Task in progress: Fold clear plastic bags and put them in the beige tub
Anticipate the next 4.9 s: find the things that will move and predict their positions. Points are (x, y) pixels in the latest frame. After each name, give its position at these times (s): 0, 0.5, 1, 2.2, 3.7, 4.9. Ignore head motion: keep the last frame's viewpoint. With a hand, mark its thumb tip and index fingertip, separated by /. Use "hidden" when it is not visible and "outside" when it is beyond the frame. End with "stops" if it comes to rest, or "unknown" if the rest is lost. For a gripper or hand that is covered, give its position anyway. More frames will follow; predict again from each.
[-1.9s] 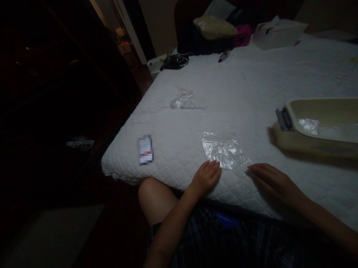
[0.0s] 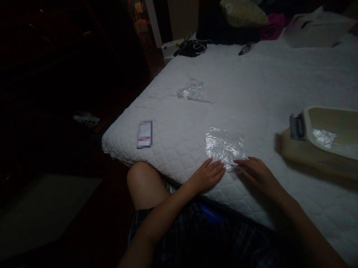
left hand: (219, 176)/(225, 171) (218, 176)/(225, 171) (219, 176)/(225, 171) (219, 176)/(226, 171) (229, 176)/(234, 170) (230, 177)/(235, 172)
right hand: (240, 170)/(233, 163) (234, 161)/(232, 150) (232, 159)/(230, 156) (245, 144)/(239, 144) (254, 173)/(250, 169) (236, 158)/(238, 154)

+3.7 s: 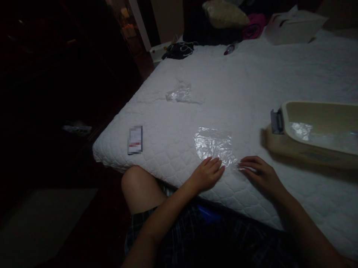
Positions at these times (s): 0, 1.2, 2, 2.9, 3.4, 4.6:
left hand: (219, 174)/(223, 168) (219, 175)/(224, 169) (218, 174)/(219, 166) (190, 141)/(192, 141) (196, 138)/(196, 137) (197, 141)/(196, 135)
right hand: (241, 169)/(238, 165) (224, 156)/(226, 151) (231, 154)/(232, 154) (236, 142)/(235, 144) (228, 141)/(228, 140) (229, 143)/(227, 141)

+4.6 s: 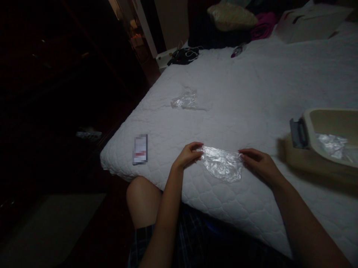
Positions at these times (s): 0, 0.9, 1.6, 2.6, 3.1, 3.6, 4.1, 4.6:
clear plastic bag: (222, 162) (221, 164) (222, 165) (221, 167) (219, 166) (218, 167) (216, 167) (215, 166)
left hand: (204, 153)/(203, 145) (202, 155)/(202, 160) (207, 161)/(204, 159) (204, 163)/(205, 162) (202, 164)/(204, 162) (202, 164)/(205, 160) (203, 163)/(205, 159) (200, 161)/(198, 160)
right hand: (241, 156)/(238, 152) (247, 165)/(245, 168) (242, 166)/(241, 165) (230, 186)/(229, 181) (227, 180)/(225, 172) (226, 178)/(227, 163) (229, 181)/(221, 175) (224, 185)/(219, 175)

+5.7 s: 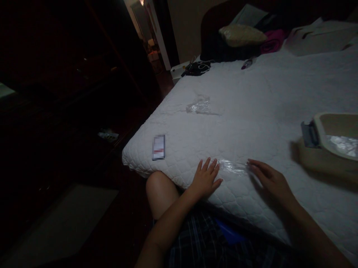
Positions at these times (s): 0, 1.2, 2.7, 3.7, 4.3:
clear plastic bag: (229, 165) (225, 166) (237, 169) (234, 166) (233, 169)
left hand: (223, 181)/(220, 165) (221, 177)/(221, 164) (225, 184)/(229, 181) (226, 170)/(229, 165) (226, 170)/(229, 166)
right hand: (249, 170)/(244, 161) (229, 176)/(230, 161) (248, 171)/(247, 158) (246, 173)/(238, 166) (244, 174)/(235, 168)

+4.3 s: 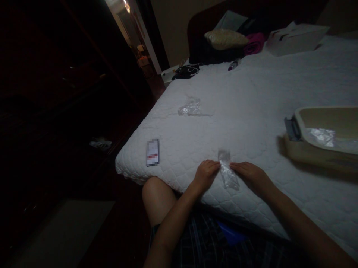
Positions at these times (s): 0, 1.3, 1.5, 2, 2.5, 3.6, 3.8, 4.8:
clear plastic bag: (227, 168) (225, 159) (225, 158) (223, 159) (223, 159) (227, 158) (227, 157) (224, 160)
left hand: (220, 170)/(222, 166) (221, 160)/(219, 167) (221, 161)/(219, 166) (220, 161)/(218, 166) (220, 164)/(220, 162) (221, 168)/(224, 164) (222, 168)/(225, 164) (219, 160)/(216, 163)
right hand: (237, 172)/(229, 167) (229, 161)/(232, 169) (230, 162)/(232, 167) (233, 156)/(228, 156) (231, 150)/(222, 153) (240, 160)/(235, 155) (233, 169)/(225, 161) (239, 163)/(239, 155)

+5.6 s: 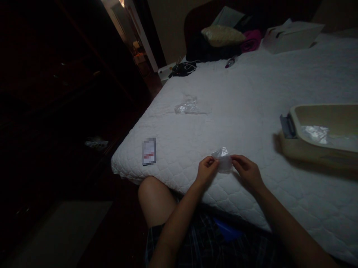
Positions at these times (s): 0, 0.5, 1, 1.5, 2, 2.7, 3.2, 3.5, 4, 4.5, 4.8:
clear plastic bag: (223, 160) (226, 162) (226, 162) (241, 157) (346, 120) (311, 135) (310, 133) (298, 139) (304, 138) (312, 133) (312, 133)
left hand: (221, 160)/(217, 163) (223, 163)/(221, 164) (224, 162)/(222, 163) (217, 155)/(221, 157) (215, 153)/(218, 158) (214, 153)/(218, 158) (214, 153)/(218, 159) (214, 153)/(217, 159) (215, 153)/(218, 158) (214, 154)/(216, 160) (210, 155)/(213, 160)
right hand: (232, 161)/(230, 158) (231, 161)/(229, 159) (230, 160)/(228, 159) (248, 151)/(243, 153) outside/(356, 124) (320, 136)/(318, 140) (312, 134)/(308, 131) (294, 136)/(295, 134) (308, 137)/(296, 136) (231, 145)/(225, 140) (222, 151)/(222, 139)

